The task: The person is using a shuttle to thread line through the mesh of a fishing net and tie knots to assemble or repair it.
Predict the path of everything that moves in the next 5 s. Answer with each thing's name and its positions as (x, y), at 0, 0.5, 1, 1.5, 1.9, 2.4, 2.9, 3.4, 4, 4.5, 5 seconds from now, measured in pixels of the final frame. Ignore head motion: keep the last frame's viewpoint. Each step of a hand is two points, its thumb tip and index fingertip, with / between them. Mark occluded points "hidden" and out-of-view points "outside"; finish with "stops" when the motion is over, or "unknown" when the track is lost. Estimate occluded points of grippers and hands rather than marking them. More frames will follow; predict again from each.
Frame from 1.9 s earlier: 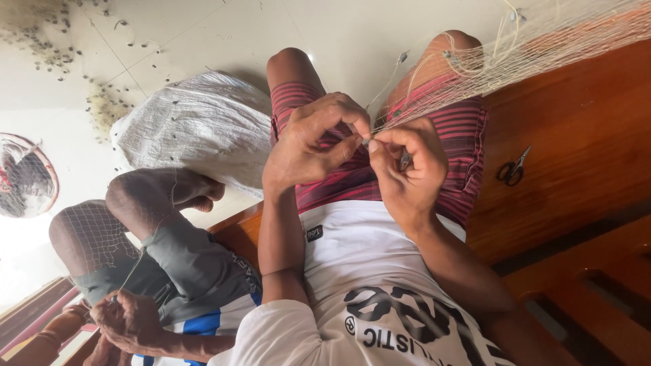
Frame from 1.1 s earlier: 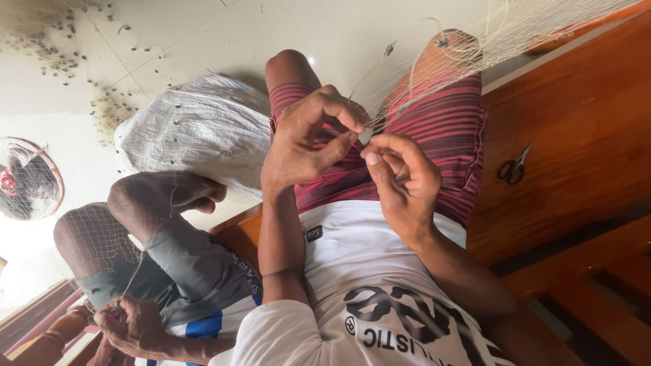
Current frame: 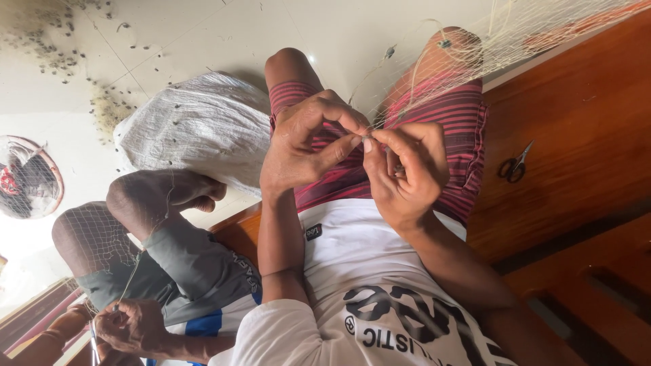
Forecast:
pale fishing net with weighted line: (488, 53) (486, 51) (490, 54) (491, 51) (491, 55) (496, 54) (484, 56) (485, 65) (489, 83) (476, 84) (467, 89)
slim grey netting shuttle: (387, 158) (389, 171) (389, 159) (399, 158) (415, 150) (399, 157) (391, 191) (398, 197) (383, 222) (375, 205) (381, 209)
left hand: (362, 139)/(357, 129) (359, 135)/(355, 129) (358, 143)/(353, 131) (359, 141)/(354, 128) (362, 139)/(363, 133) (365, 139)/(360, 126) (359, 138)/(353, 128) (356, 149)/(343, 146) (363, 158)/(354, 159) (356, 155)/(345, 158) (348, 155)/(342, 155)
right hand: (373, 135)/(375, 128) (378, 149)/(379, 145) (369, 139)/(370, 131) (381, 145)/(378, 135) (382, 129)/(384, 127) (375, 146)/(380, 134) (365, 173)/(360, 169) (370, 180)/(361, 165) (354, 209)/(344, 199) (349, 189)/(341, 181) (348, 198)/(340, 192)

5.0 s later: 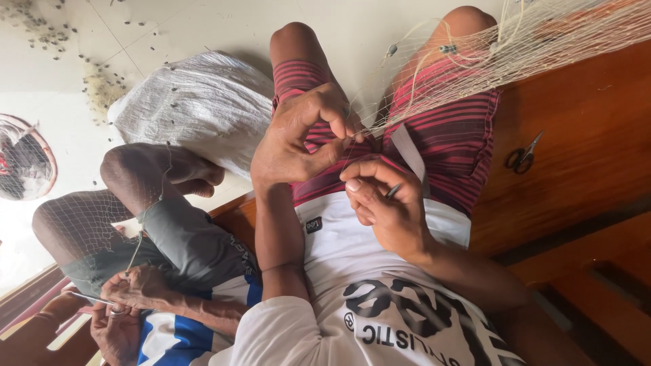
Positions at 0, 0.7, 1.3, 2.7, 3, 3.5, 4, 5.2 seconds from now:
pale fishing net with weighted line: (488, 65) (486, 74) (487, 71) outside outside outside outside outside
slim grey netting shuttle: (387, 196) (420, 199) (362, 184) (406, 151) (449, 124) (410, 112) (358, 127) (307, 218)
left hand: (355, 137)/(348, 136) (350, 147)/(345, 141) (356, 142)/(345, 145) (341, 100)/(360, 41) (360, 48)/(366, 46) (278, 94)/(283, 88) (294, 125)/(304, 116) (339, 114)/(343, 115)
right hand: (352, 183)/(343, 177) (377, 203)/(368, 197) (336, 164)/(330, 170) (392, 146)/(387, 143) (420, 122)/(429, 95) (425, 106)/(393, 105) (371, 123)/(350, 128) (308, 244)/(285, 229)

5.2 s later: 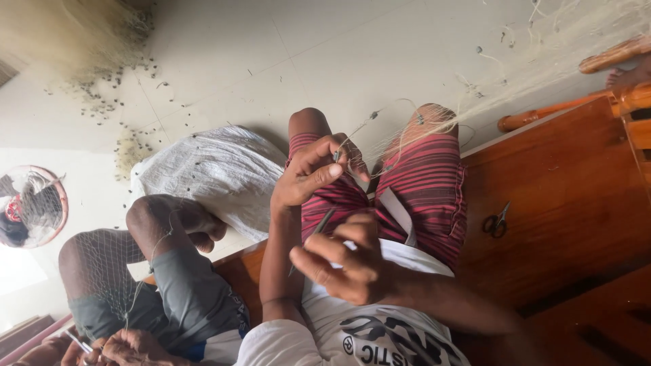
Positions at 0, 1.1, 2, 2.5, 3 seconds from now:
pale fishing net with weighted line: (476, 91) (448, 104) (457, 106) (447, 94) (448, 117)
slim grey netting shuttle: (313, 240) (368, 182) (360, 185) (382, 196) (365, 204)
left hand: (340, 168)/(343, 169) (346, 174)/(341, 167) (356, 177)/(351, 168) (337, 164)/(337, 162) (351, 181)/(349, 178)
right hand: (313, 260)/(295, 249) (365, 178)/(362, 172) (339, 197)/(334, 187) (374, 197)/(374, 183) (353, 206)/(347, 199)

